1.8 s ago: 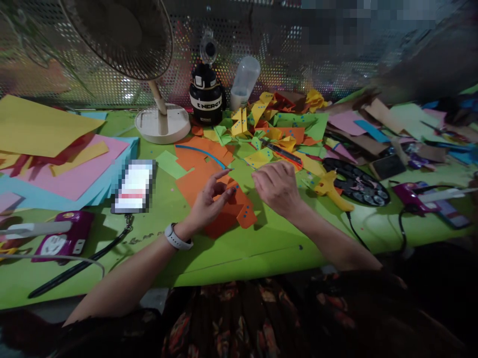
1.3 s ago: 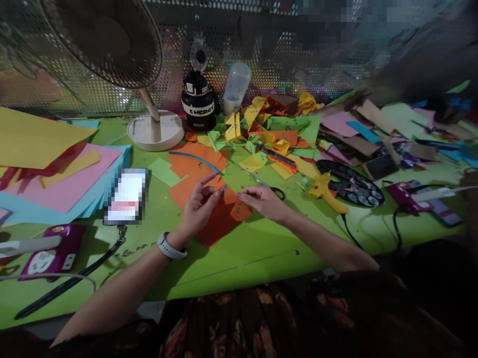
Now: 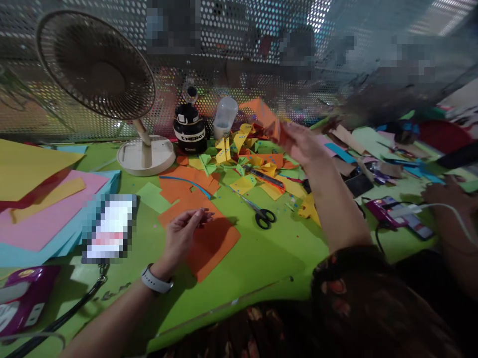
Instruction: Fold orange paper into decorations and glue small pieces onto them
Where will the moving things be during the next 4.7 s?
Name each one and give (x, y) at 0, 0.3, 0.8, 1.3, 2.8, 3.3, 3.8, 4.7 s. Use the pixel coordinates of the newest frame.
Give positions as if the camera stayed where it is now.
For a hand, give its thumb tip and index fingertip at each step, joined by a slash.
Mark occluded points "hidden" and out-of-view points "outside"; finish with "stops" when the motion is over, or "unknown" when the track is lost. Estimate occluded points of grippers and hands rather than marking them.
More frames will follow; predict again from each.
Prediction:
folded orange paper decoration with sequins: (265, 117) (253, 119) hidden hidden hidden hidden hidden hidden
small pointed orange folded paper: hidden hidden (212, 226) (212, 226) (233, 215) (264, 151) (246, 115) (249, 134)
left hand: (202, 212)/(206, 212) (204, 216)/(209, 223) (173, 195)/(180, 200) (192, 197)/(195, 206) (225, 229)/(221, 231) (216, 213)/(212, 220) (211, 218)/(210, 225) (226, 236)/(216, 260)
right hand: (281, 123)/(275, 130) (265, 106)/(261, 112) (215, 275)/(204, 239) (228, 239)/(228, 240) (244, 207)/(237, 200) (271, 147)/(271, 147) (244, 121)/(246, 121) (247, 195)/(250, 204)

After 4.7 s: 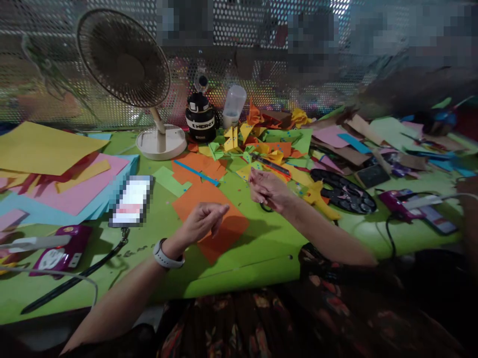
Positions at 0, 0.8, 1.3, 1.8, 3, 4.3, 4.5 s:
large orange paper sheet: (214, 224) (214, 218) (210, 247) (206, 174) (212, 178) (222, 209) (221, 212)
left hand: (227, 205)/(219, 228) (194, 202)/(198, 197) (185, 198)/(203, 199) (178, 182)/(176, 177) (206, 200)/(210, 197) (229, 217)/(216, 220) (226, 219)/(223, 202)
right hand: (248, 171)/(251, 182) (224, 260)/(213, 230) (245, 223)/(243, 234) unknown

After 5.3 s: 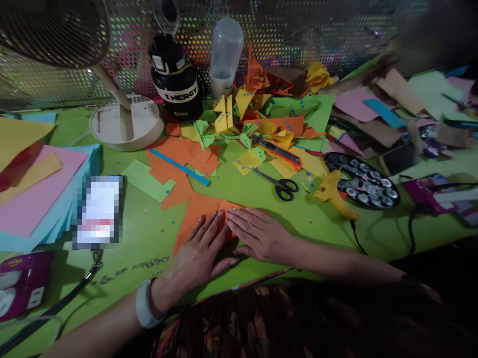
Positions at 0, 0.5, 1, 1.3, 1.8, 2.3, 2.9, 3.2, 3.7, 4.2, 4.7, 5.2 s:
left hand: (234, 260)/(231, 224) (229, 253)/(222, 215) (228, 253)/(221, 216) (226, 249)/(219, 217) (225, 247)/(218, 216) (224, 245)/(221, 216) (223, 245)/(224, 216) (226, 246)/(225, 215) (227, 248)/(224, 217) (248, 252)/(235, 215) (249, 262)/(241, 219) (238, 287)/(230, 235)
right hand: (236, 252)/(226, 226) (233, 260)/(225, 227) (230, 259)/(222, 222) (228, 257)/(220, 219) (228, 255)/(219, 219) (227, 254)/(220, 218) (229, 254)/(221, 219) (233, 252)/(224, 217) (243, 244)/(238, 203) (244, 241)/(236, 204) unknown

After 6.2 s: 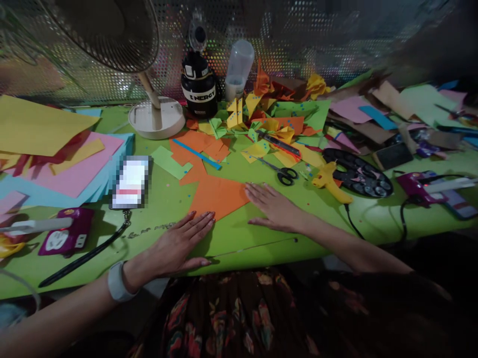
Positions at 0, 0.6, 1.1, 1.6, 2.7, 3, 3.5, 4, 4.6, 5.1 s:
large orange paper sheet: (216, 196) (226, 199) (240, 193) (242, 187) (236, 205) (237, 204) (238, 205) (237, 206) (235, 210) (238, 201)
left hand: (208, 264)/(218, 222) (206, 250)/(217, 218) (208, 201)/(201, 179) (227, 190)/(225, 188) (213, 215)/(225, 203) (213, 227)/(220, 209) (214, 224)/(228, 203) (217, 228)/(229, 203) (215, 228)/(232, 208) (215, 220)/(232, 207)
right hand: (247, 225)/(242, 192) (238, 195)/(239, 173) (249, 186)/(247, 174) (255, 184)/(251, 170) (254, 191)/(241, 190) (262, 211)/(242, 191) (261, 199)/(245, 177) (240, 197)/(234, 172) (238, 212)/(225, 187) (254, 182)/(242, 167)

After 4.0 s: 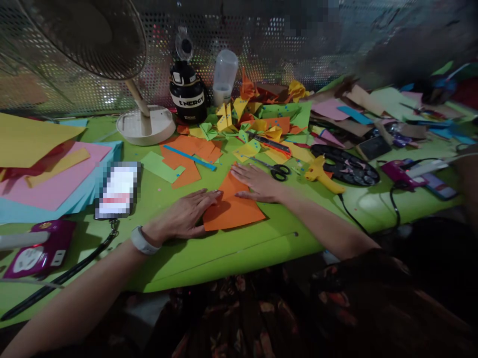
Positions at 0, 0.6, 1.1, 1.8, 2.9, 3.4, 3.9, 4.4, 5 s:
large orange paper sheet: (233, 205) (231, 210) (234, 199) (232, 190) (231, 188) stops
left hand: (214, 230)/(225, 202) (212, 230)/(229, 207) (211, 221)/(228, 206) (210, 203)/(201, 206) (231, 235)/(235, 199) stops
right hand: (235, 197)/(228, 172) (235, 211)/(220, 188) (248, 178)/(235, 166) (247, 196)/(252, 202) (238, 189)/(248, 189) (243, 188)/(249, 187) (241, 183)/(247, 186) (242, 183)/(246, 185) (246, 179)/(245, 179)

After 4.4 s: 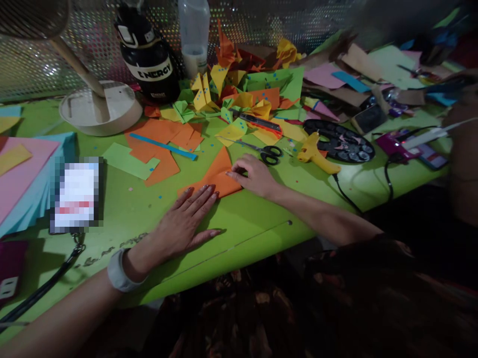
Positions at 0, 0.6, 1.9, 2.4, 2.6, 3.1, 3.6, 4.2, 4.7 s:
large orange paper sheet: (218, 178) (218, 178) (211, 185) (210, 185) (216, 185) (214, 185) (216, 183) (200, 179) (208, 171)
left hand: (218, 232)/(222, 193) (220, 236)/(222, 195) (188, 253)/(196, 207) (188, 251)/(196, 207) (187, 249)/(197, 207) (205, 203)/(191, 210) (218, 204)/(196, 218) (167, 190)/(163, 195) (221, 215)/(217, 180)
right hand: (228, 172)/(232, 175) (232, 168)/(232, 167) (217, 196)/(228, 191) (215, 203)/(233, 201) (240, 192)/(257, 193) (225, 194)/(242, 196) (224, 195)/(242, 195) (216, 180)/(231, 181) (259, 128)/(253, 121)

